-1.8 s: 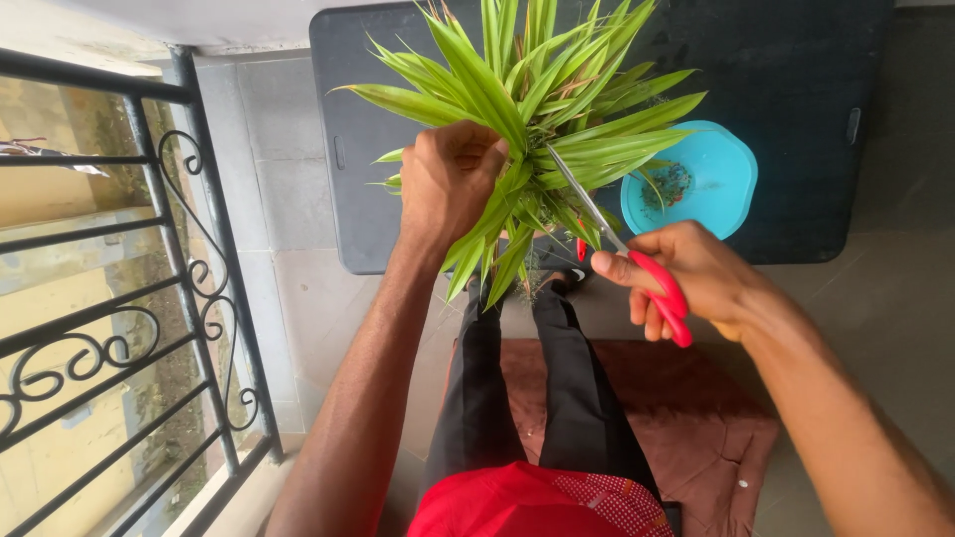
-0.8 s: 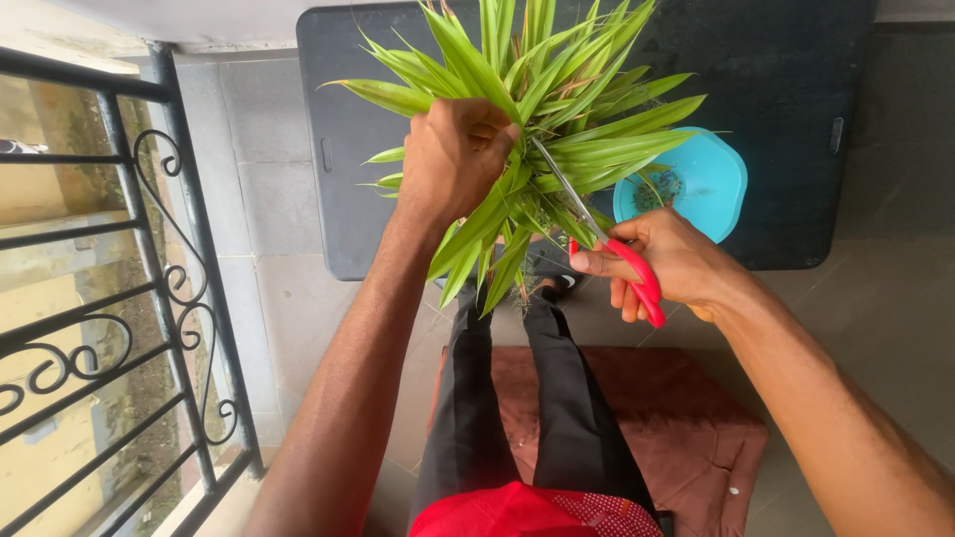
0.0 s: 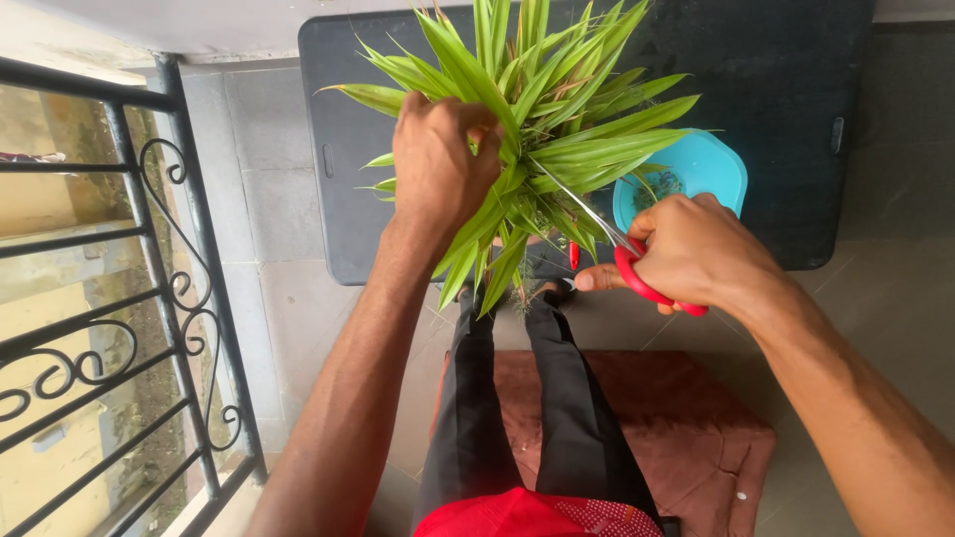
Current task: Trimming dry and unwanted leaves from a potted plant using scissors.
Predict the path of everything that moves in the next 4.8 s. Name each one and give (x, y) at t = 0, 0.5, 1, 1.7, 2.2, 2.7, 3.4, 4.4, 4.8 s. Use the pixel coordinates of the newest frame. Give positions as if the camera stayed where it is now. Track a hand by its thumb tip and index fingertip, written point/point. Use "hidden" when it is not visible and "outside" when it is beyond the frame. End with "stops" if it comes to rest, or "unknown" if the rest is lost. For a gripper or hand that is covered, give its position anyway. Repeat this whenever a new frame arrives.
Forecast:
red-handled scissors: (613, 236) (606, 227) (605, 224) (610, 227) (620, 237) (641, 253) (659, 248) (789, 270) (929, 274)
left hand: (492, 129)/(496, 125) (496, 128)/(494, 124) (499, 131)/(499, 123) (506, 132)/(497, 124) (504, 132)/(499, 122) (515, 158)/(524, 108) (550, 135)/(544, 125) (707, 223)/(695, 215) (823, 266)/(804, 264)
right hand: (573, 288)/(644, 280) (564, 301)/(657, 264) (573, 285)/(649, 268) (591, 277)/(641, 261) (601, 287)/(651, 277) (609, 308)/(669, 308) (631, 315)/(668, 290) (743, 311)/(725, 283) (900, 292)/(846, 270)

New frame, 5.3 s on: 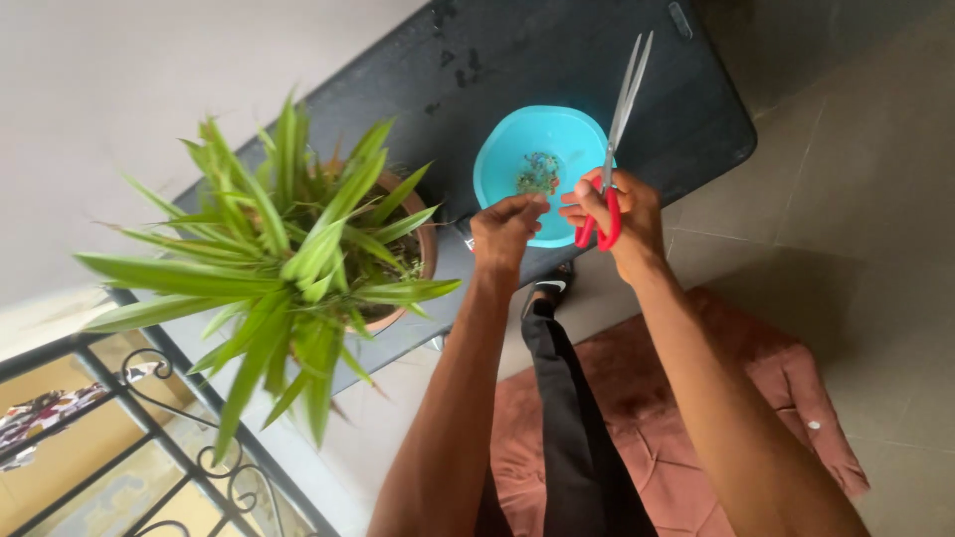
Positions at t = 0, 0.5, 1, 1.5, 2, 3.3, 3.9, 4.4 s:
red-handled scissors: (610, 164) (566, 159) (551, 175) (550, 174) (566, 174) (511, 203) (507, 220) (531, 321)
left hand: (539, 207)/(542, 203) (530, 197)/(528, 200) (527, 201)/(523, 201) (524, 194)/(519, 201) (516, 205)/(504, 195) (501, 333)/(503, 306) (519, 341)/(526, 311) (522, 373)/(526, 349)
right hand: (576, 185)/(578, 188) (542, 177)/(547, 180) (528, 193)/(543, 185) (525, 194)/(545, 185) (536, 205)/(553, 188) (474, 229)/(494, 205) (478, 243)/(494, 214) (495, 340)/(508, 305)

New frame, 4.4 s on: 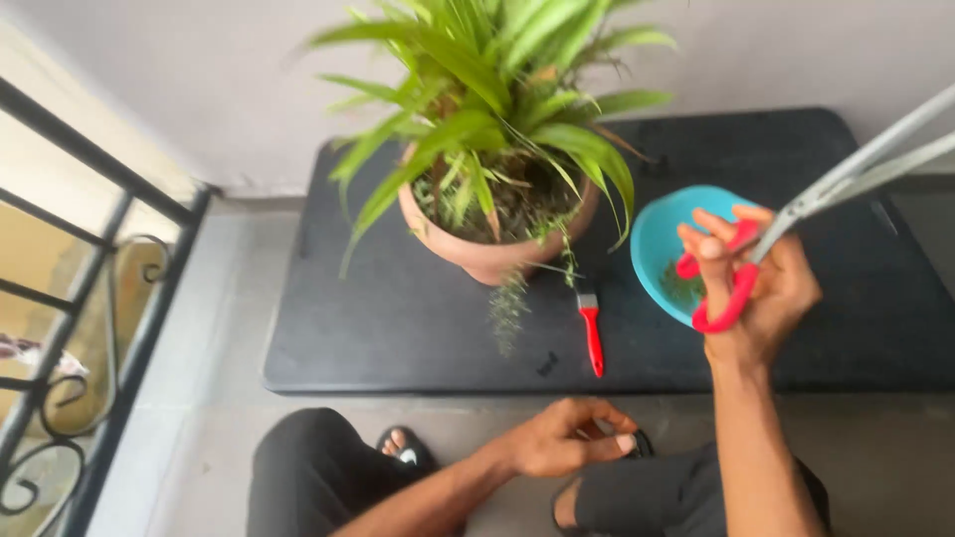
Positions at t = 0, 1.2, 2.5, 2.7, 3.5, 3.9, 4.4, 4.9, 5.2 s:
red-handled scissors: (788, 216) (669, 252) (660, 284) (653, 311) (551, 247) (562, 242) (552, 247) (547, 245) (539, 243)
left hand: (625, 444)/(629, 429) (512, 232)/(517, 248) (510, 244)/(517, 266) (489, 240)/(484, 257) (455, 218)/(459, 216) (453, 213)/(455, 213) (450, 210)/(450, 206) (441, 200)/(436, 185) (443, 203)/(440, 185)
right hand: (705, 238)/(731, 217) (663, 327)/(726, 276) (644, 352)/(706, 319) (634, 378)/(683, 336) (542, 307)/(588, 254) (565, 290)/(594, 261) (536, 312)/(594, 275) (538, 305)/(590, 262) (533, 306)/(574, 249)

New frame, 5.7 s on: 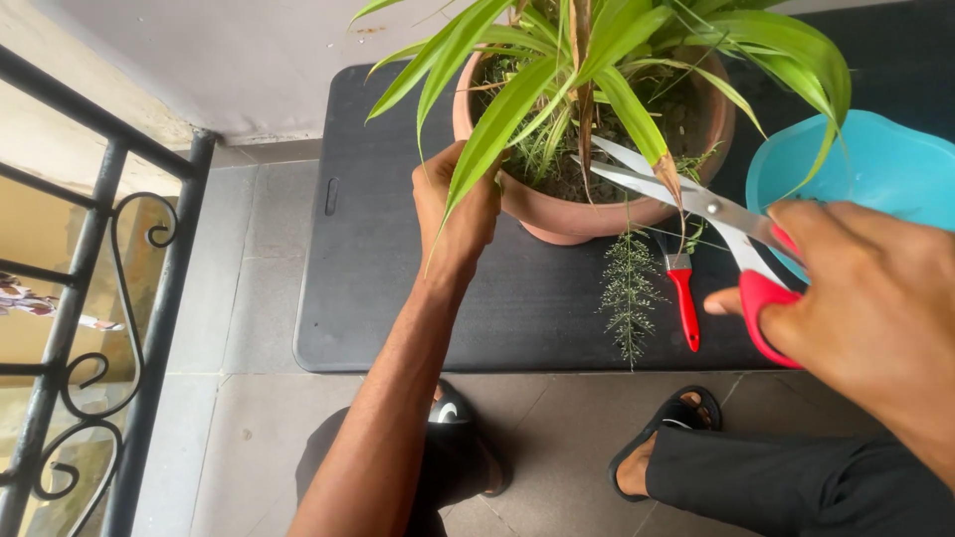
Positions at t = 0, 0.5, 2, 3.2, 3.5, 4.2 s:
red-handled scissors: (719, 212) (672, 198) (624, 224) (670, 295) (668, 300) (761, 431)
left hand: (499, 144)/(506, 170) (492, 143)/(510, 155) (502, 141)/(508, 140) (480, 119)/(486, 130) (485, 120)/(490, 125) (401, 166)/(395, 184)
right hand: (717, 295)/(779, 227) (694, 262)/(732, 211) (638, 237)/(626, 269) (713, 358)/(683, 346) (706, 380)/(666, 351) (813, 507)/(782, 490)

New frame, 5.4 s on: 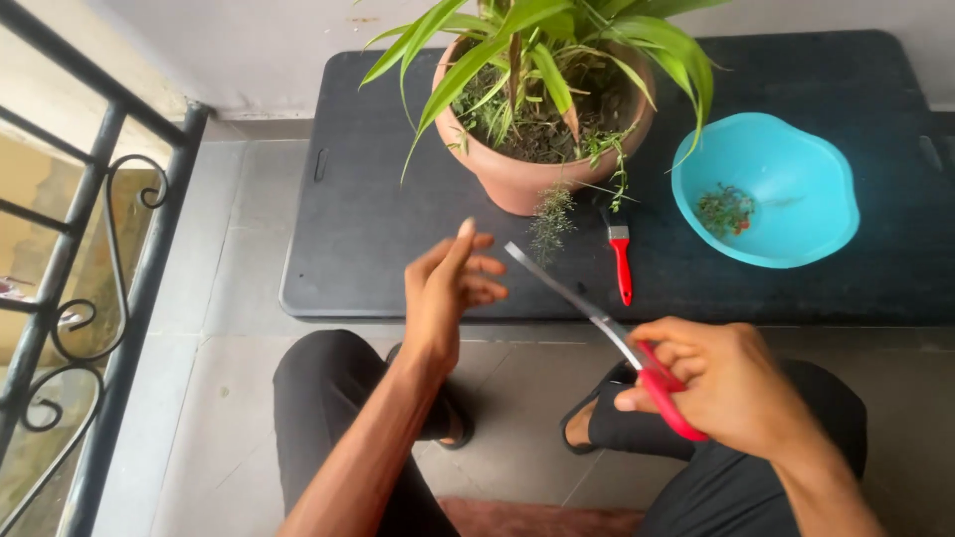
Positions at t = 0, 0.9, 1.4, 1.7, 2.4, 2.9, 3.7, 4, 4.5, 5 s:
red-handled scissors: (615, 333) (536, 249) (534, 247) (533, 241) (531, 236) (545, 238) stops
grass stalk with feathery seed head: (552, 219) (552, 219) (552, 219) (552, 219) (552, 219) (552, 219) (552, 219) (588, 245) (624, 243) (627, 238)
left hand: (468, 228)/(490, 242) (478, 242)/(468, 246) (480, 260)/(469, 247) (474, 249)/(472, 248) (466, 243)/(467, 239) (480, 235)/(467, 245) (534, 164)/(523, 173) (530, 171)/(536, 155) (524, 169)/(529, 155) (525, 164)/(529, 151)
right hand: (620, 397)/(627, 338) (581, 267)/(568, 238) (574, 260)/(562, 244) (577, 252)/(559, 241) (572, 251)/(558, 238) (573, 276)/(577, 269) (581, 157)/(591, 158) (575, 160)/(595, 164) (584, 151)/(595, 163) (604, 152)/(615, 171)

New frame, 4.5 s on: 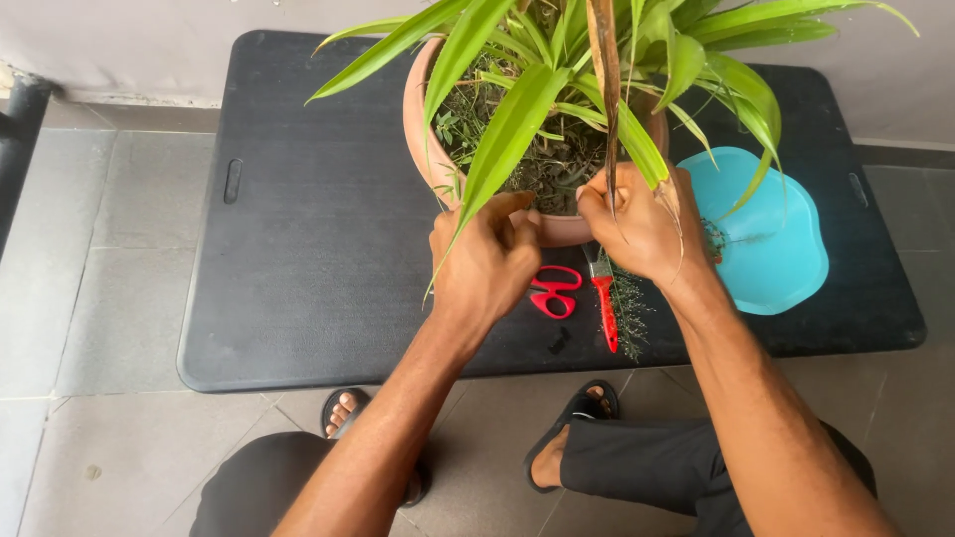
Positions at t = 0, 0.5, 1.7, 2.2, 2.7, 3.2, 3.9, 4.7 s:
grass stalk with feathery seed head: (625, 303) (638, 304) (547, 373) (519, 380) (523, 379) (528, 373) (539, 355) (549, 340)
left hand: (526, 215)/(525, 195) (528, 209)/(526, 191) (549, 185)/(554, 219) (549, 193)/(549, 224) (545, 189)/(548, 219) (547, 187)/(550, 216) (549, 188)/(559, 216) (570, 194)/(586, 203)
right hand: (583, 194)/(593, 208) (616, 200)/(626, 224) (623, 209)/(611, 210) (584, 172)/(595, 153) (568, 160)/(578, 136) (579, 166)/(591, 171) (600, 211)/(609, 217) (596, 235)/(594, 236)

